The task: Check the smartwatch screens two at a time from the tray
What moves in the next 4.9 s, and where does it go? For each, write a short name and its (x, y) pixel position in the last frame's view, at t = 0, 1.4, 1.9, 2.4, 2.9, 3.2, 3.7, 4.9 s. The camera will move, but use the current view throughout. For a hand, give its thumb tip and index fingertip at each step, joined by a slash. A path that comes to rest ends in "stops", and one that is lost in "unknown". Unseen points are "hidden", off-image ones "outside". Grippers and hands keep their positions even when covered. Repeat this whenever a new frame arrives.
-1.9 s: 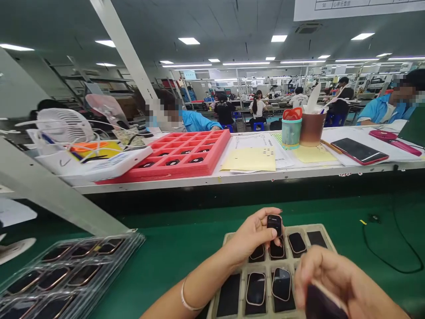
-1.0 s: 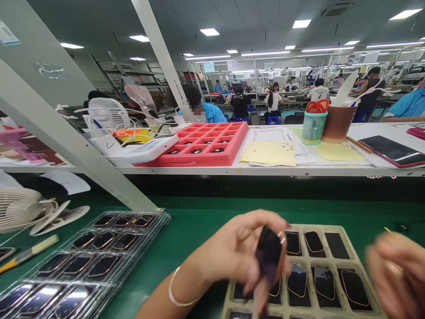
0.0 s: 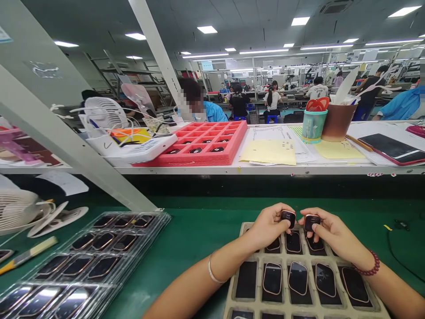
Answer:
rose-gold smartwatch: (288, 218) (294, 220) (296, 220) (289, 221) (252, 255) (250, 266) (248, 286) (248, 286)
rose-gold smartwatch: (312, 222) (306, 221) (306, 223) (311, 227) (339, 242) hidden hidden hidden
rose-gold smartwatch: (272, 278) (272, 278) (272, 278) (272, 278) (272, 278) (272, 278) (279, 234) (288, 233)
rose-gold smartwatch: (298, 278) (298, 278) (298, 278) (298, 278) (298, 278) (298, 278) (307, 245) (311, 234)
left hand: (293, 226)/(295, 215) (298, 224)/(296, 210) (299, 226)/(297, 212) (295, 229)/(295, 214) (265, 256)/(268, 257) (263, 284)/(269, 271) (287, 241)/(289, 230) (291, 234)/(296, 226)
right hand: (309, 223)/(301, 215) (309, 227)/(299, 214) (310, 229)/(300, 214) (310, 229)/(301, 216) (335, 234)/(333, 233) (318, 265)/(317, 264) (301, 249)/(301, 243) (309, 237)/(301, 226)

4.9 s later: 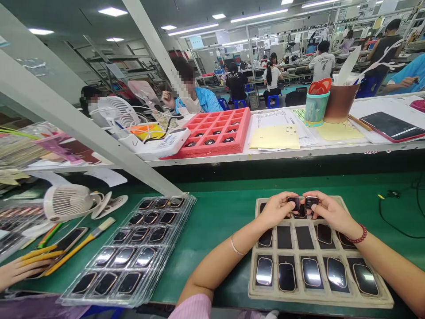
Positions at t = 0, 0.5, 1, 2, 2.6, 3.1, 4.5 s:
right hand: (309, 204)/(303, 198) (308, 206)/(302, 201) (308, 207)/(302, 201) (310, 210)/(301, 200) (309, 215)/(297, 202) (310, 206)/(301, 202) (309, 206)/(300, 203)

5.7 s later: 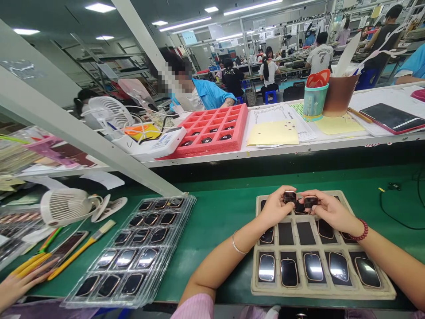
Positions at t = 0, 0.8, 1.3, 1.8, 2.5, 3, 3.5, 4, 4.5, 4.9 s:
rose-gold smartwatch: (310, 202) (309, 202) (311, 202) (310, 203) (314, 207) (314, 201) (314, 200) (312, 199) (316, 202) (319, 205)
right hand: (311, 206)/(301, 198) (311, 210)/(300, 196) (311, 205)/(301, 196) (310, 205)/(300, 197) (312, 204)/(305, 206) (311, 204)/(305, 197) (311, 206)/(305, 195) (312, 205)/(304, 193) (311, 206)/(307, 201) (314, 204)/(310, 205)

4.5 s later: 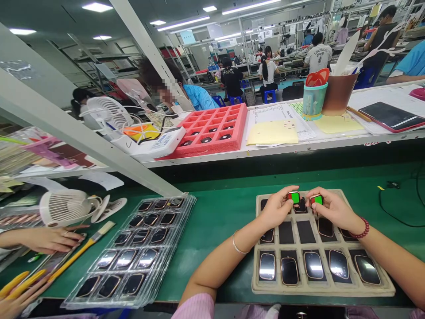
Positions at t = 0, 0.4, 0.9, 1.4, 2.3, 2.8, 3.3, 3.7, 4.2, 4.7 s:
rose-gold smartwatch: (294, 198) (294, 200) (293, 198) (289, 197) (289, 188) (292, 194) (294, 199) stops
rose-gold smartwatch: (316, 200) (319, 203) (313, 198) (311, 198) (319, 187) (313, 195) (314, 200) stops
left hand: (295, 203)/(298, 189) (294, 198)/(300, 192) (295, 203)/(299, 191) (295, 203)/(297, 190) (283, 182)/(298, 191) (300, 205)/(297, 186) (299, 203)/(301, 191) (300, 207)/(303, 194) (297, 208)/(302, 194) (296, 209)/(302, 195)
right hand: (311, 205)/(307, 199) (314, 202)/(310, 203) (313, 201)/(305, 192) (311, 205)/(302, 191) (325, 181)/(307, 192) (310, 204)/(306, 189) (310, 205)/(305, 197) stops

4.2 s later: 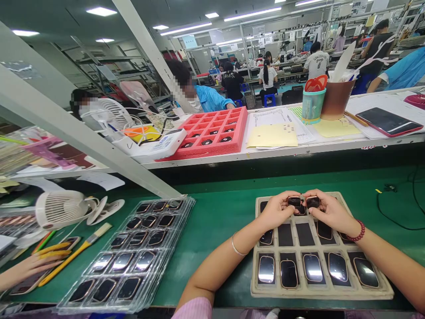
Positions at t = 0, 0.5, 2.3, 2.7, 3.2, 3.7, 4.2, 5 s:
rose-gold smartwatch: (294, 202) (294, 202) (294, 202) (286, 197) (286, 219) (291, 208) (288, 198) (293, 198)
rose-gold smartwatch: (313, 203) (312, 203) outside (309, 194) (352, 210) (325, 203) (308, 198) (305, 198)
left hand: (296, 211)/(301, 197) (295, 211)/(301, 197) (303, 208)/(301, 194) (293, 203)/(292, 190) (285, 246)/(291, 204) (293, 229)/(294, 198) (294, 205)/(293, 194) (295, 202)/(291, 184)
right hand: (309, 208)/(303, 199) (310, 209)/(303, 199) (362, 313)/(327, 291) (309, 196)/(300, 185) (348, 220)/(322, 191) unknown

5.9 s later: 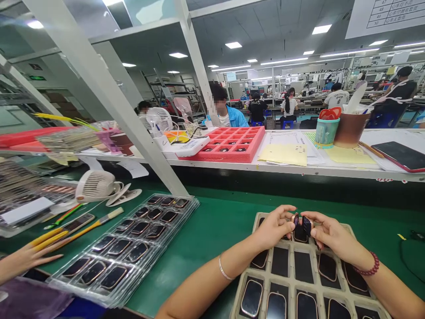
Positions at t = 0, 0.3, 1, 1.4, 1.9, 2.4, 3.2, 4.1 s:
left hand: (300, 225)/(297, 212) (297, 221)/(298, 211) (295, 226)/(298, 209) (297, 221)/(295, 206) (298, 223)/(297, 211) (299, 224)/(298, 213) (294, 226)/(295, 212) (321, 265)/(324, 260)
right hand: (309, 229)/(301, 215) (311, 225)/(302, 212) (311, 230)/(301, 216) (313, 222)/(306, 210) (312, 229)/(304, 216) (312, 231)/(302, 218) (310, 232)/(302, 220) (354, 267)/(359, 272)

